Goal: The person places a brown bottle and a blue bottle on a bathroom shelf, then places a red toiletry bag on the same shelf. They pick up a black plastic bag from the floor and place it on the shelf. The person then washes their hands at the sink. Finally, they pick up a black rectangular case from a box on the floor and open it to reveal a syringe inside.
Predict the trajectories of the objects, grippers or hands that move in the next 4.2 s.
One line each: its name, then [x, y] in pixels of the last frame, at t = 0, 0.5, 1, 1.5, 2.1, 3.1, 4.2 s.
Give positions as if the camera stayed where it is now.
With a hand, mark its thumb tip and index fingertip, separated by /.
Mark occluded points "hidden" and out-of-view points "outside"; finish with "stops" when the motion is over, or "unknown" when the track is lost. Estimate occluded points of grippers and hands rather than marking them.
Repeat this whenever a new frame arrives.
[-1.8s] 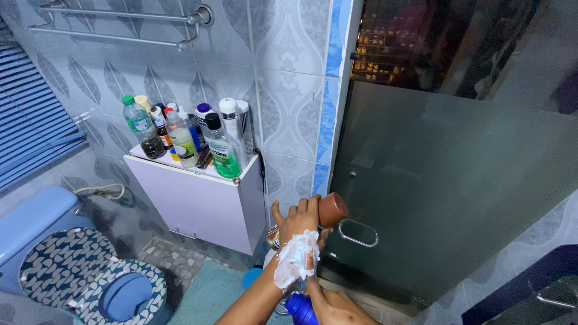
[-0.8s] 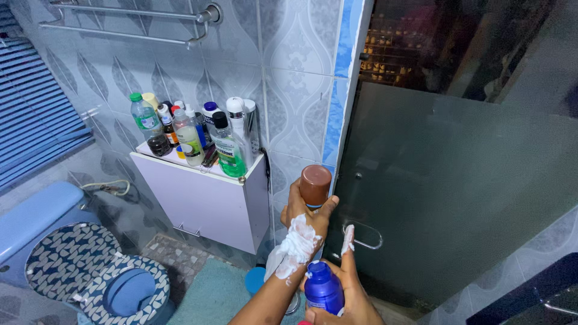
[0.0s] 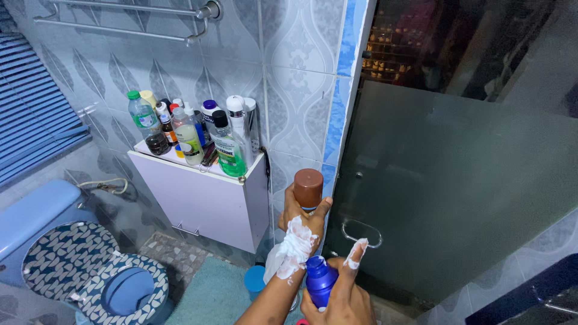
brown-capped suede restorer spray can: [307, 203] [302, 201] [307, 203] [309, 202] [309, 198] [243, 163] outside
blue Gillette shave gel can: [322, 287] [307, 317] [314, 320] [307, 322] [317, 322] [347, 259] [129, 3]
left hand: [330, 202]/[299, 183] [325, 199]/[295, 181] [330, 202]/[301, 182] [333, 202]/[304, 180] [333, 197]/[303, 175] [266, 151]/[243, 126] outside
right hand: [308, 292]/[366, 238] [316, 305]/[308, 270] [317, 318]/[316, 279] [310, 323]/[300, 281] outside/[309, 270] [360, 260]/[309, 182] outside

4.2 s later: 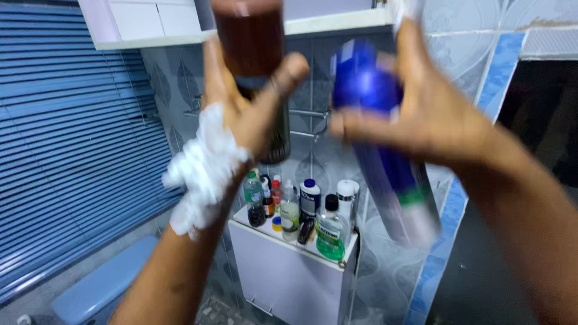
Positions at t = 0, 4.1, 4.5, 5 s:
brown-capped suede restorer spray can: [257, 77] outside outside outside
blue Gillette shave gel can: [387, 149] outside outside outside
left hand: [303, 71]/[251, 19] [400, 4]/outside outside outside
right hand: [348, 139]/[399, 30] outside outside outside

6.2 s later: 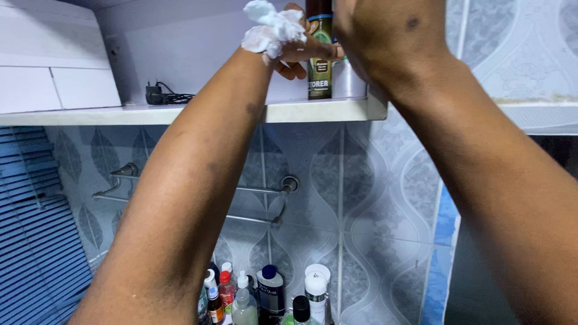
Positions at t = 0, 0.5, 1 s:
brown-capped suede restorer spray can: [320, 43] [324, 40] [310, 26]
left hand: [335, 57]/[313, 53] [337, 66]/[337, 51] [349, 83]/[342, 80]
right hand: outside/[346, 10] outside outside

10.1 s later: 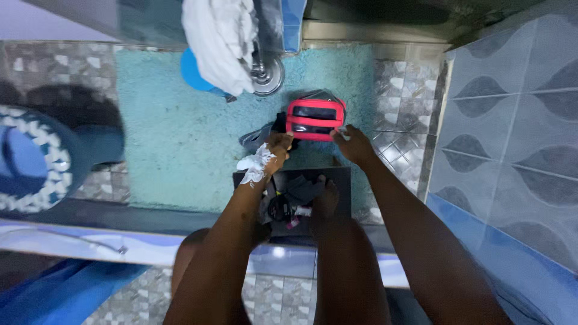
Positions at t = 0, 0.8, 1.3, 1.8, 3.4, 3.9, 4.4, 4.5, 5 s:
left hand: [291, 135]/[290, 144] [260, 93]/[269, 98] [242, 78]/[256, 85] unknown
right hand: [332, 133]/[341, 130] [305, 125]/[316, 130] [311, 115]/[335, 121] unknown

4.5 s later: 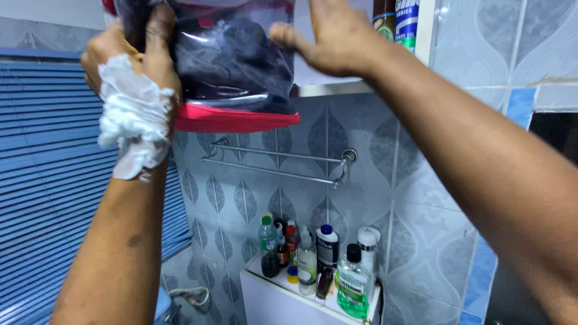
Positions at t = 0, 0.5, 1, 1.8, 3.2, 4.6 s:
clear toiletry bag with red trim: [217, 59] [222, 23] [238, 40] [221, 52] [204, 57] [209, 56]
left hand: [168, 8]/[144, 31] outside [236, 13]/outside [237, 74]/[202, 22] [161, 57]/[147, 58] [188, 81]/[174, 48]
right hand: [275, 30]/outside [277, 45]/outside [270, 84]/[298, 22] [255, 84]/[254, 38] [209, 84]/[213, 34] [211, 81]/[210, 34]

